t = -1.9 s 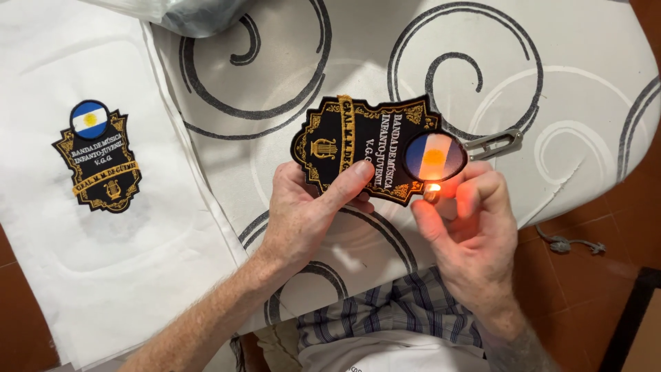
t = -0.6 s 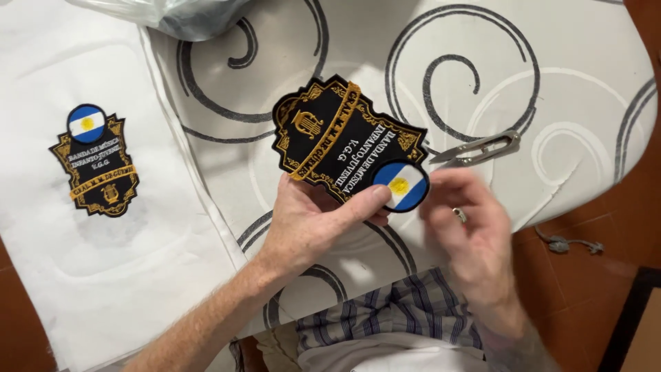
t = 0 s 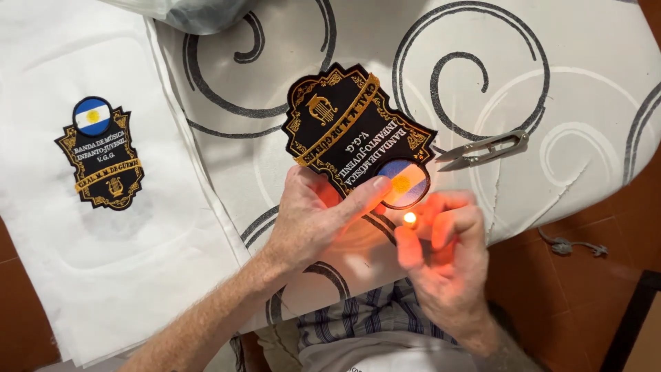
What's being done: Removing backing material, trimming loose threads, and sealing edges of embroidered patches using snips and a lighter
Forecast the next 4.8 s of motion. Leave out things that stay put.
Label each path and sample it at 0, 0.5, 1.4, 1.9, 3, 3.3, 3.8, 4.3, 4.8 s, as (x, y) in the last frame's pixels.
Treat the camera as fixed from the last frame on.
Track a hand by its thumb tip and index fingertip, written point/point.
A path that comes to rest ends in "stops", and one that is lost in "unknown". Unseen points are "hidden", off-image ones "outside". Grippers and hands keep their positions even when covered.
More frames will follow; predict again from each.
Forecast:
black and gold embroidered patch: (357, 134) (361, 136) (368, 136) (377, 141) (378, 146) (380, 146) (383, 147) (398, 145) (405, 151)
white lighter: (423, 229) (434, 219) (436, 217) (459, 219) (445, 205) (461, 198) (479, 191) (468, 202) (458, 213)
left hand: (385, 182)/(381, 155) (383, 183)/(377, 174) (384, 186)/(388, 189) (387, 191)/(399, 177) (386, 189)/(396, 175) (387, 190)/(398, 181) (387, 190)/(392, 180) (385, 186)/(385, 195) (391, 190)/(400, 186)
right hand: (404, 232)/(437, 244) (414, 223)/(449, 234) (415, 226)/(449, 232) (416, 209)/(420, 201) (421, 209)/(458, 206) (434, 200)/(475, 196) (450, 202)/(450, 166) (471, 204)/(467, 189) (431, 223)/(470, 221)

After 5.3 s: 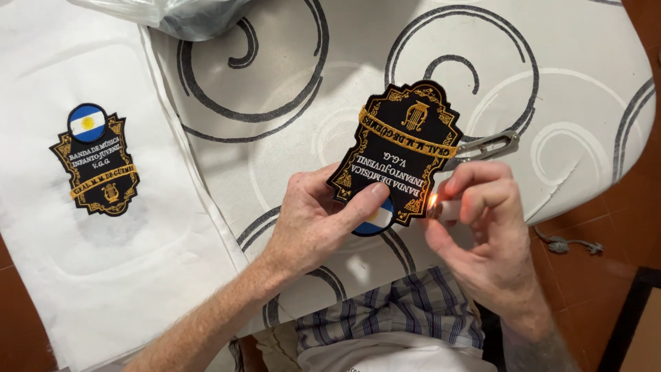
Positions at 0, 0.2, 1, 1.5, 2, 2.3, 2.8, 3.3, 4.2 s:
black and gold embroidered patch: (397, 157) (398, 159) (393, 156) (396, 158) (396, 158) (377, 159) (367, 185) (360, 226) (360, 226)
white lighter: (451, 210) (460, 199) (508, 188) (477, 179) (494, 188) (459, 211) (472, 198) stops
metal thread snips: (481, 148) (481, 148) (481, 148) (481, 148) (481, 148) (481, 148) (490, 141) (395, 222) (378, 214)
left hand: (384, 193)/(389, 196) (384, 193)/(393, 193) (378, 189)/(386, 186) (385, 192)/(385, 195) (380, 191)/(391, 175) (366, 179)/(369, 153) (363, 254)/(380, 212) (379, 274)/(383, 245) (375, 271)/(379, 247)
right hand: (429, 227)/(465, 217) (433, 206)/(474, 209) (485, 171)/(527, 177) (451, 184)/(489, 180) (448, 199)/(483, 176) (439, 229)/(449, 194) (500, 159)/(496, 135) (410, 248)/(412, 217) (403, 237)/(402, 210)

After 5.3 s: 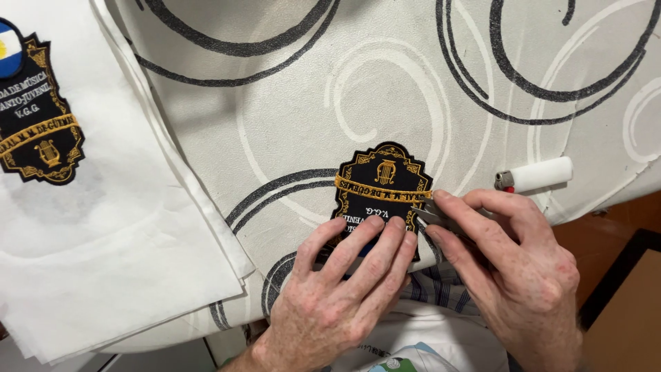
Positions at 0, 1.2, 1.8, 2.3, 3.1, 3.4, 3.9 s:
metal thread snips: (439, 218) (443, 219) (449, 220) (445, 215) (347, 209) (346, 204) (348, 203)
left hand: (404, 272)/(413, 240) (412, 276)/(415, 241) (413, 277)/(416, 239) (414, 275)/(417, 239) (351, 261)/(344, 226) stops
right hand: (439, 225)/(442, 191) (439, 224)/(440, 190) (445, 228)/(452, 194) (442, 225)/(436, 196) (373, 213)/(363, 176) (375, 208)/(362, 171) (373, 211)/(361, 170)

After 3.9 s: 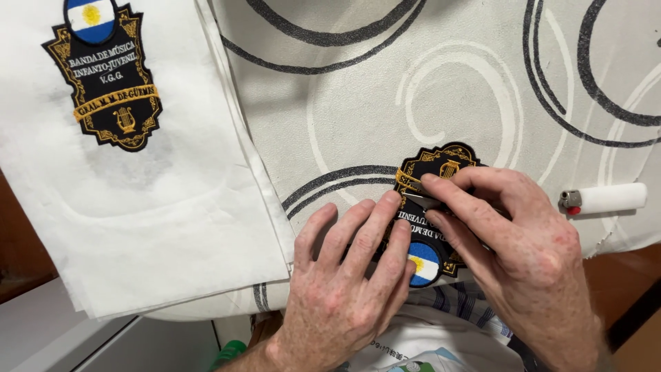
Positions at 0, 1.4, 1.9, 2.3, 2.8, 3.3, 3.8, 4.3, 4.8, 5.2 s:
black and gold embroidered patch: (434, 212) (434, 212) (434, 212) (434, 212) (434, 212) (428, 220) (430, 226) (439, 202) (435, 196) (432, 200)
white lighter: (604, 198) (604, 198) (604, 198) (604, 198) (604, 198) (604, 198) (626, 239) (631, 239) (527, 206) (501, 205)
metal thread snips: (430, 204) (427, 207) (489, 240) (482, 232) (563, 228) outside stops
left hand: (413, 261)/(406, 223) (416, 262)/(408, 225) (440, 281)/(459, 247) (441, 279)/(462, 247) (443, 280)/(457, 251) (447, 247)/(390, 168) (448, 245)/(417, 173) (457, 261)/(409, 161) (447, 262)/(403, 174) (436, 260)/(398, 179)
right hand: (433, 214)/(430, 172) (436, 220)/(434, 188) (499, 250)/(505, 215) (496, 242)/(493, 208) (569, 235)/(593, 198) (613, 217)/(634, 171) (621, 252)/(629, 209) (611, 229)/outside (508, 229)/(547, 235) (482, 221)/(519, 219)

